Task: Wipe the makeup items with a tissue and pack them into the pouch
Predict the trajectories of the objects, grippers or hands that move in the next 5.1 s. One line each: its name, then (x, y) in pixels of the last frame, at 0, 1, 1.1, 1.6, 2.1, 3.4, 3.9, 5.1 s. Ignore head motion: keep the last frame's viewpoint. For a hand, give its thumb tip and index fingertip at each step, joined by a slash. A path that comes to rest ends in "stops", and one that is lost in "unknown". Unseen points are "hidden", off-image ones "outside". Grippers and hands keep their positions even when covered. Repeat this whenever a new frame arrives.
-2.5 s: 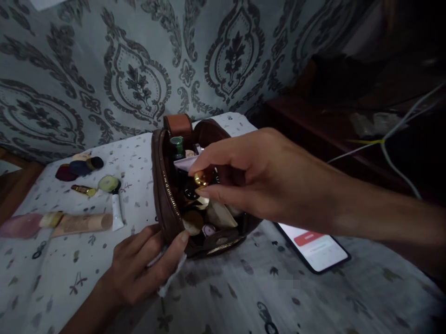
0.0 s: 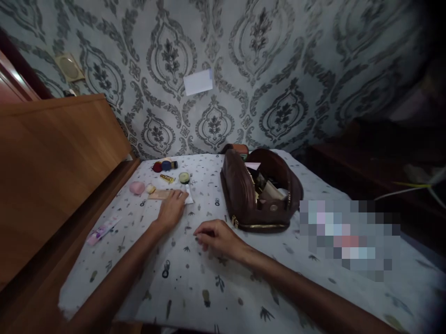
white tissue: hidden hidden (198, 217) (185, 238) (196, 246) (192, 229) (178, 215) (194, 242)
white tube with black cap: (188, 195) (208, 221) (207, 223) (200, 243) (198, 231) (207, 224) (201, 209) (189, 220)
left hand: (182, 204)/(188, 198) (205, 217)/(204, 211) (205, 216)/(202, 207) (197, 205)/(199, 211) (206, 219)/(207, 223) (205, 237)/(203, 236) (190, 207)/(188, 208) (200, 216)/(198, 216)
right hand: (197, 237)/(194, 241) (207, 215)/(200, 212) (204, 217)/(198, 218) (198, 240)/(197, 245) unknown

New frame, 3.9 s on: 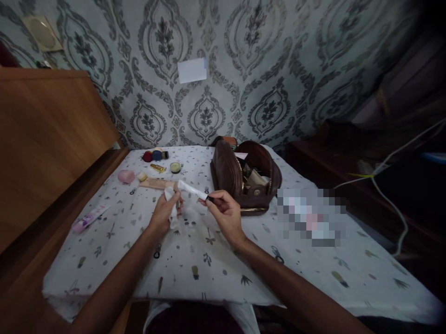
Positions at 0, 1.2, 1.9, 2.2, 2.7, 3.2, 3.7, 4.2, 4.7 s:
white tissue: (171, 200) (187, 223) (227, 206) (240, 207) (240, 188) (244, 183) (233, 184) (225, 183) (201, 204)
white tube with black cap: (194, 192) (181, 203) (253, 209) (300, 191) (266, 166) (247, 183) stops
left hand: (183, 192)/(180, 194) (193, 198)/(191, 200) (240, 207)/(235, 215) (246, 204)/(253, 195) (233, 179)/(246, 175) (236, 183)/(254, 168) (230, 183)/(245, 167) (232, 182)/(237, 172) (206, 204)/(207, 199)
right hand: (205, 200)/(210, 198) (193, 214)/(194, 217) (257, 206)/(253, 200) (311, 185)/(303, 183) (276, 161)/(279, 145) (258, 169)/(252, 171) (261, 180)/(251, 172) (264, 182)/(256, 185) (264, 183)/(255, 176)

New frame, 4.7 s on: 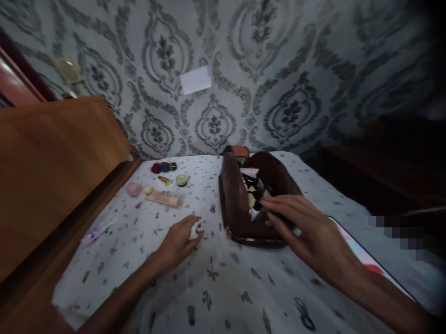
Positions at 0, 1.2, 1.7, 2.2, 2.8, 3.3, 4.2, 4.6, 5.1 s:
white tissue: (195, 229) hidden (173, 232) (193, 220) (168, 227) (181, 211) (186, 220) (179, 215) (189, 235)
pink and white tube: (98, 231) hidden (184, 222) (184, 228) (185, 236) (187, 231) (200, 232) (193, 232) (198, 235)
right hand: (268, 215)/(255, 205) (177, 250)/(174, 250) (190, 236)/(176, 230) unknown

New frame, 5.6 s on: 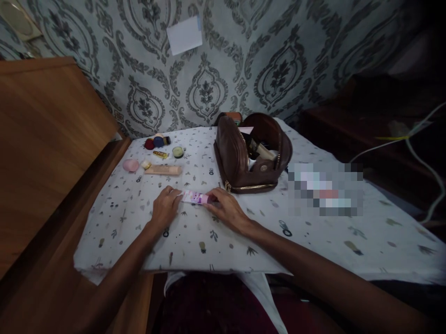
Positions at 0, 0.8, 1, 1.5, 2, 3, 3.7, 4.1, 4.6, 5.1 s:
pink and white tube: (196, 198) (197, 202) (192, 201) (193, 203) (195, 210) (187, 212) (196, 214) (187, 216) (187, 216) (180, 207)
left hand: (182, 194)/(183, 197) (190, 199)/(193, 197) (177, 194)/(180, 191) (177, 200)/(180, 198) (184, 216)/(189, 209) (172, 202)/(176, 202) (190, 219)/(196, 212) (175, 215)/(175, 219) (171, 220)/(174, 216) (184, 224)/(185, 221)
right hand: (205, 204)/(206, 200) (204, 209)/(201, 205) (204, 208)/(200, 205) (200, 210)/(200, 207) (199, 216)/(196, 210) (197, 220)/(197, 215) (198, 217)/(199, 214) (198, 215)/(195, 217) (197, 216)/(194, 209) (197, 217)/(187, 202)

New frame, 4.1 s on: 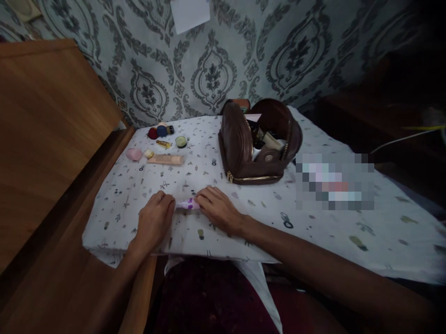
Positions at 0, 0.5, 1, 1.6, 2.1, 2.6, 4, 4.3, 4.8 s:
white tissue: hidden hidden hidden (191, 215) hidden hidden hidden (184, 183) (202, 162)
pink and white tube: (187, 204) (187, 204) (180, 195) (183, 196) (186, 204) (191, 202) (208, 189) (208, 178) (242, 139)
left hand: (174, 202)/(175, 207) (171, 207)/(175, 203) (183, 211)/(185, 209) (189, 213)/(191, 211) (184, 192)/(184, 184) (183, 183)/(183, 186) (200, 186)/(203, 176) (188, 160)/(189, 160) (206, 126)/(202, 131)
right hand: (198, 204)/(195, 205) (197, 204)/(195, 198) (196, 206)/(188, 191) (194, 206)/(187, 189) (195, 213)/(186, 188) (196, 215)/(189, 195) (208, 180)/(212, 187) (219, 170)/(219, 181) (268, 131)/(258, 147)

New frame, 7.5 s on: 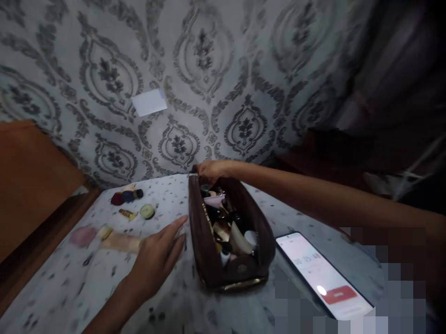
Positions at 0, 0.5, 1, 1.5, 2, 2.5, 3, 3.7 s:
white tissue: hidden hidden hidden (115, 264) (125, 321) outside outside outside
small gold tube: (128, 214) (128, 214) (132, 221) (139, 231) (153, 279) (153, 293) (158, 300) (156, 306)
left hand: (183, 238)/(189, 218) (123, 243)/(129, 238) (122, 223)/(131, 219) (124, 239)/(131, 223) (127, 292)/(135, 279) (115, 299)/(128, 310) (131, 304)/(137, 313) (140, 304)/(145, 317)
right hand: (195, 181)/(200, 182) (183, 210)/(178, 211) unknown

